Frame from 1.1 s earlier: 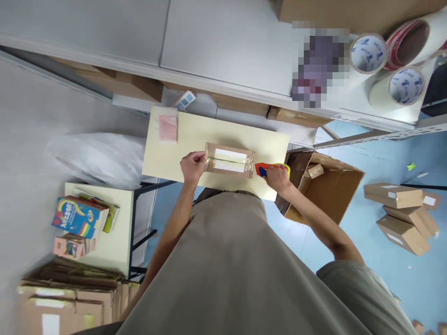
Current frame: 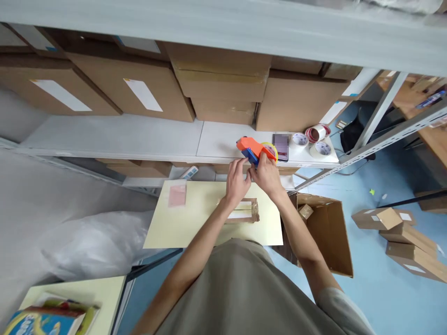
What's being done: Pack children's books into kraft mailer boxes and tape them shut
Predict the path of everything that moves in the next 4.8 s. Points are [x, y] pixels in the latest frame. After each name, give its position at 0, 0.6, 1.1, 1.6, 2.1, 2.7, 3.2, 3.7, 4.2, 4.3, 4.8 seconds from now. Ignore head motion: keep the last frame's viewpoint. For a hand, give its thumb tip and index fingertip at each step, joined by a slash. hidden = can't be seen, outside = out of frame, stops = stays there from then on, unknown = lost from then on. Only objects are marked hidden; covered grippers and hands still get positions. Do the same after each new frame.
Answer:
small kraft mailer box: [242, 210] [242, 210] [239, 209] [235, 202] [234, 209] [235, 199] [237, 203] [236, 208] [237, 212] [230, 208] [236, 210]
orange and blue tape dispenser: [256, 151] [244, 142] stops
left hand: [247, 170]/[250, 158] [214, 194]/[215, 187] [226, 211]/[222, 217] [213, 214]/[216, 217] [212, 218]/[214, 215] [215, 214]/[215, 207] [215, 212]/[216, 207] [224, 214]/[218, 204] [223, 225]/[214, 202] [213, 219]/[205, 200] [175, 205]/[174, 198]
right hand: [253, 166]/[256, 153] [251, 166]/[253, 154] [250, 209]/[258, 206] [255, 212]/[255, 209] [255, 211]/[254, 213] [255, 210]/[255, 208] [262, 207]/[259, 205] [252, 211]/[251, 202] [242, 206]/[249, 199] [224, 204]/[231, 197] [182, 199]/[187, 196]

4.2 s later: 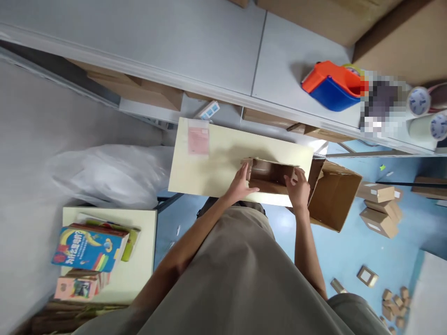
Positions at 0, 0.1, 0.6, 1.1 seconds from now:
pink item in clear plastic sleeve: [198, 140] [198, 140] [198, 140] [204, 148]
left hand: [260, 189]/[249, 161] [250, 182]/[239, 157] [195, 151]/[192, 141] [200, 161]/[203, 156]
right hand: [285, 175]/[291, 167] [269, 171]/[275, 162] [204, 145]/[208, 142] [206, 155]/[206, 151]

